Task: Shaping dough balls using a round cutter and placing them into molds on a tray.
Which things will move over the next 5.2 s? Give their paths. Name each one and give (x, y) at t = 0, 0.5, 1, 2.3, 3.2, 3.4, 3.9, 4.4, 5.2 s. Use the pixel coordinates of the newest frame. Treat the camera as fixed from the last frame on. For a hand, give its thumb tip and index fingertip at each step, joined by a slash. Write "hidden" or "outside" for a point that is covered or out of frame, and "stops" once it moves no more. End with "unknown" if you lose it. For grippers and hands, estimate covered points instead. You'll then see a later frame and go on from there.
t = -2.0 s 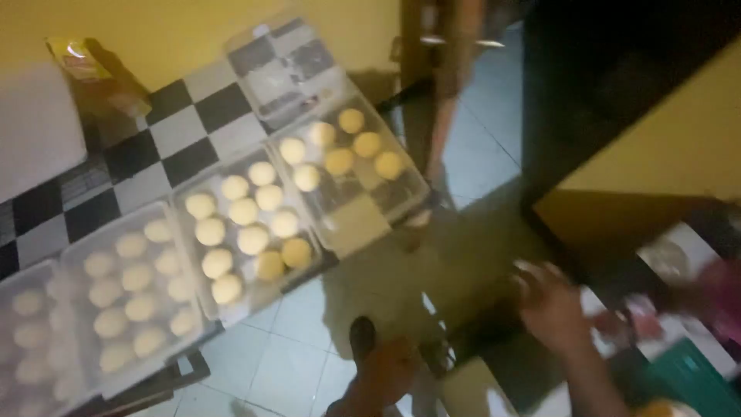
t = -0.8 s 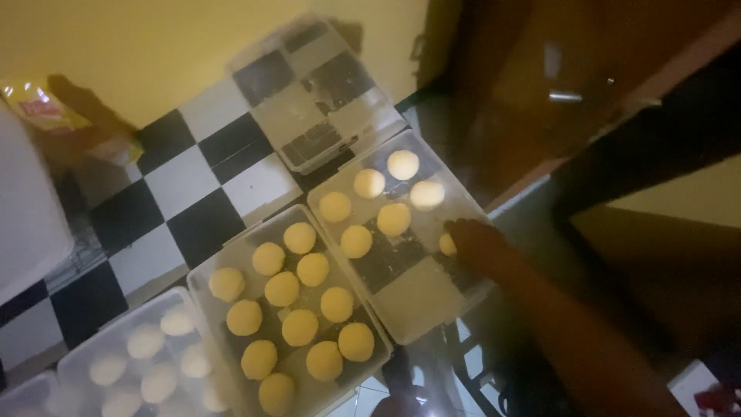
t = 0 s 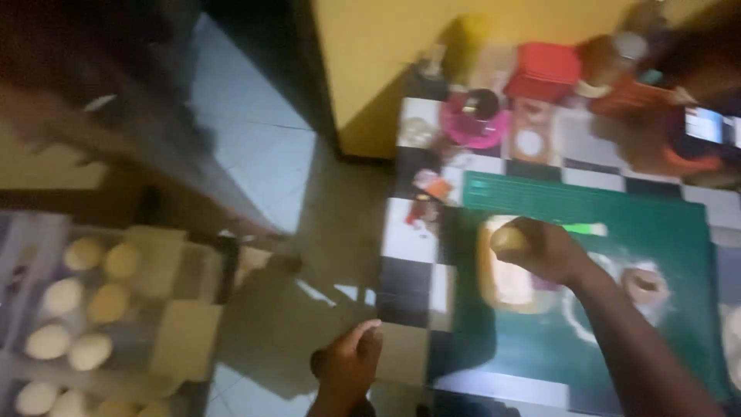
pale dough ball: (507, 241) (509, 265) (506, 271) (506, 266) (618, 299) (623, 309) (637, 318) (631, 338) (631, 338)
round wooden press with peg handle: (644, 285) (644, 285) (644, 285) (644, 285) (644, 285) (644, 285) (644, 285) (645, 291) (607, 306)
left hand: (374, 336)/(378, 326) (497, 336)/(489, 330) (496, 340)/(491, 332) (501, 329)/(498, 325) (571, 339)/(570, 328) (626, 321)/(622, 309) (626, 298)/(626, 289) (633, 315)/(641, 306) (585, 282)/(583, 258)
right hand: (498, 258)/(498, 233) (504, 277)/(502, 252) (508, 287)/(503, 271) (503, 270)/(502, 253) (611, 309)/(586, 297) (619, 321)/(593, 307) (626, 309)/(617, 299) (658, 309)/(662, 290) (623, 324)/(612, 311)

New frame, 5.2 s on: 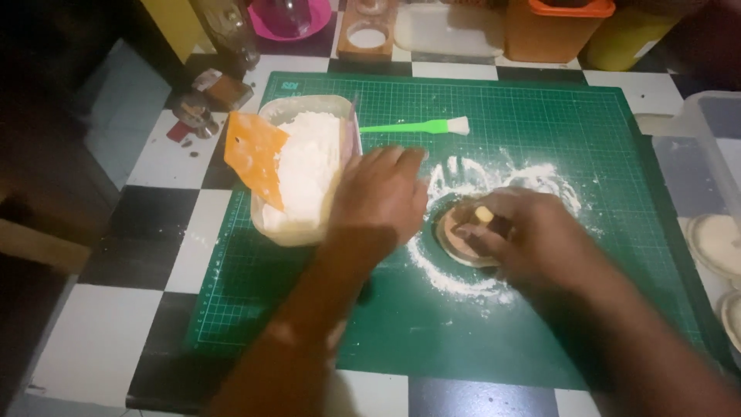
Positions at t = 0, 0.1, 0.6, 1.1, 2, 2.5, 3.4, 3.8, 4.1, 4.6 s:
round wooden press with peg handle: (474, 229) (489, 222) (480, 232) (471, 233) (481, 233) (504, 223) (474, 241) (474, 245) (469, 234) (473, 241)
left hand: (426, 187)/(421, 151) (420, 190)/(420, 154) (437, 189)/(433, 164) (449, 190)/(446, 168) (455, 196)/(450, 175) stops
right hand: (472, 231)/(459, 217) (480, 224)/(464, 216) (482, 232)/(472, 229) (468, 228)/(462, 231) (476, 232)/(477, 233) (486, 230)/(484, 231) (468, 241)/(467, 238) (465, 239)/(462, 224) (460, 241)/(465, 231) (467, 241)/(470, 240)

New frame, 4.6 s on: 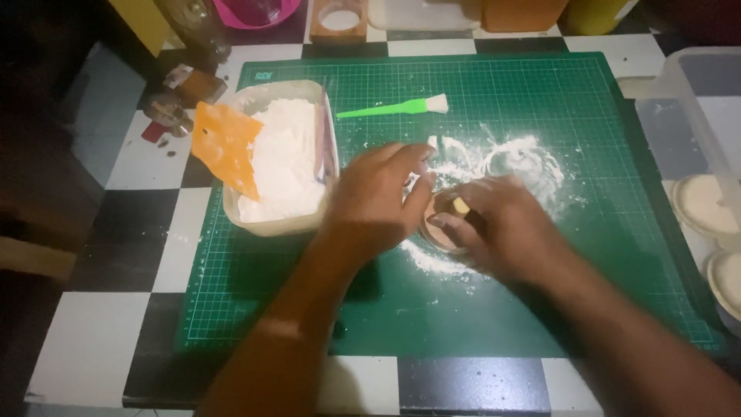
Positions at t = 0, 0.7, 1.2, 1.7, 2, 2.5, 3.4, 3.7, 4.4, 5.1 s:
pale dough ball: (448, 226) (448, 226) (448, 226) (448, 226) (448, 210) (449, 214) (446, 209) (433, 208) stops
round wooden press with peg handle: (453, 219) (499, 188) (461, 209) (533, 170) stops
right hand: (448, 220)/(452, 219) (487, 181)/(474, 190) (456, 210)/(452, 208) (528, 168)/(548, 134) (489, 225)/(465, 209) (469, 241)/(477, 246) (464, 250)/(458, 227) (449, 237)/(452, 235) (450, 242)/(454, 237) (450, 246)/(453, 236)

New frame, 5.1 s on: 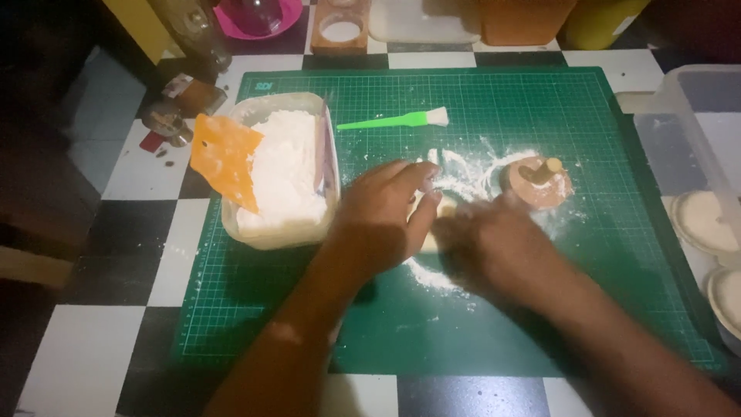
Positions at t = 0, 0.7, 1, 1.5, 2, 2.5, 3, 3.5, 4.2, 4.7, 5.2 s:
pale dough ball: (437, 224) (435, 239) (450, 230) (444, 219) (452, 229) (451, 252) (448, 226) (448, 228) (447, 224) (438, 227) (444, 233)
left hand: (434, 190)/(437, 170) (436, 191)/(438, 172) (435, 192)/(438, 172) (437, 194)/(438, 173) (438, 190)/(440, 168) (435, 191)/(438, 171) (432, 183)/(434, 153) (436, 189)/(438, 158) stops
right hand: (452, 260)/(455, 250) (447, 255)/(444, 237) (455, 250)/(454, 242) (454, 258)/(451, 240) (454, 249)/(448, 232) (461, 245)/(454, 241) (486, 246)/(472, 228) (456, 255)/(461, 243) (449, 256)/(463, 249) (451, 255)/(455, 253) (449, 263)/(465, 255)

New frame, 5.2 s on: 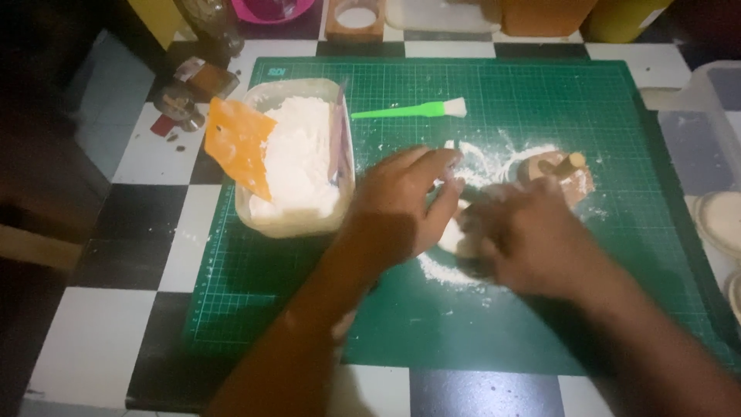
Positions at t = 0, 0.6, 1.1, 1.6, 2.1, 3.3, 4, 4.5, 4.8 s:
pale dough ball: (461, 229) (470, 229) (470, 229) (470, 229) (470, 229) (470, 229) (470, 224) (468, 220) (468, 214)
round wooden press with peg handle: (558, 177) (528, 185) (471, 223) (468, 227) (479, 228) (548, 216) (559, 203) stops
left hand: (458, 187)/(461, 156) (455, 185)/(462, 155) (457, 184)/(463, 163) (454, 188)/(459, 166) (455, 186)/(458, 169) (441, 213)/(437, 204) (451, 210)/(452, 183) (447, 205)/(450, 187) (446, 205)/(449, 182)
right hand: (464, 259)/(480, 252) (518, 195)/(511, 212) (461, 226)/(461, 223) (462, 230)/(461, 230) (474, 216)/(475, 219) (531, 201)/(560, 227) (482, 248)/(478, 220) (472, 259)/(475, 244) (468, 257)/(473, 245)

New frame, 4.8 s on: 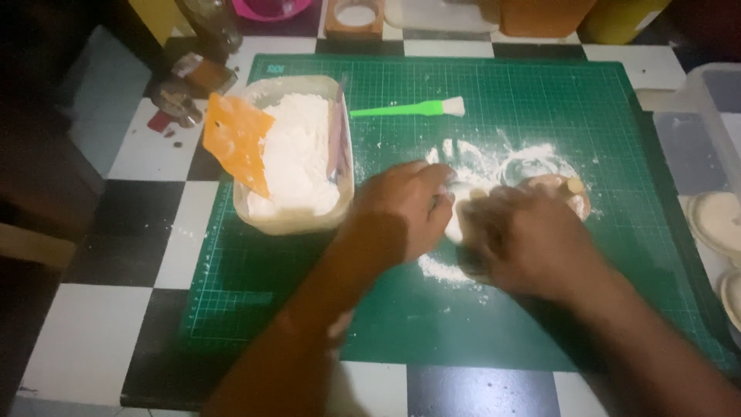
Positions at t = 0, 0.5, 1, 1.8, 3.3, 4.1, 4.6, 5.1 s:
pale dough ball: (465, 214) (461, 222) (468, 229) (467, 232) (462, 225) (457, 227) (458, 227) (469, 221)
left hand: (444, 205)/(447, 182) (443, 204)/(444, 191) (449, 209)/(449, 183) (456, 177)/(456, 144) (456, 184)/(458, 159) stops
right hand: (465, 257)/(471, 245) (468, 245)/(475, 254) (485, 214)/(463, 196) (486, 258)/(477, 232) (458, 260)/(472, 258) (477, 244)/(474, 247) (500, 216)/(488, 198) (451, 264)/(453, 186)

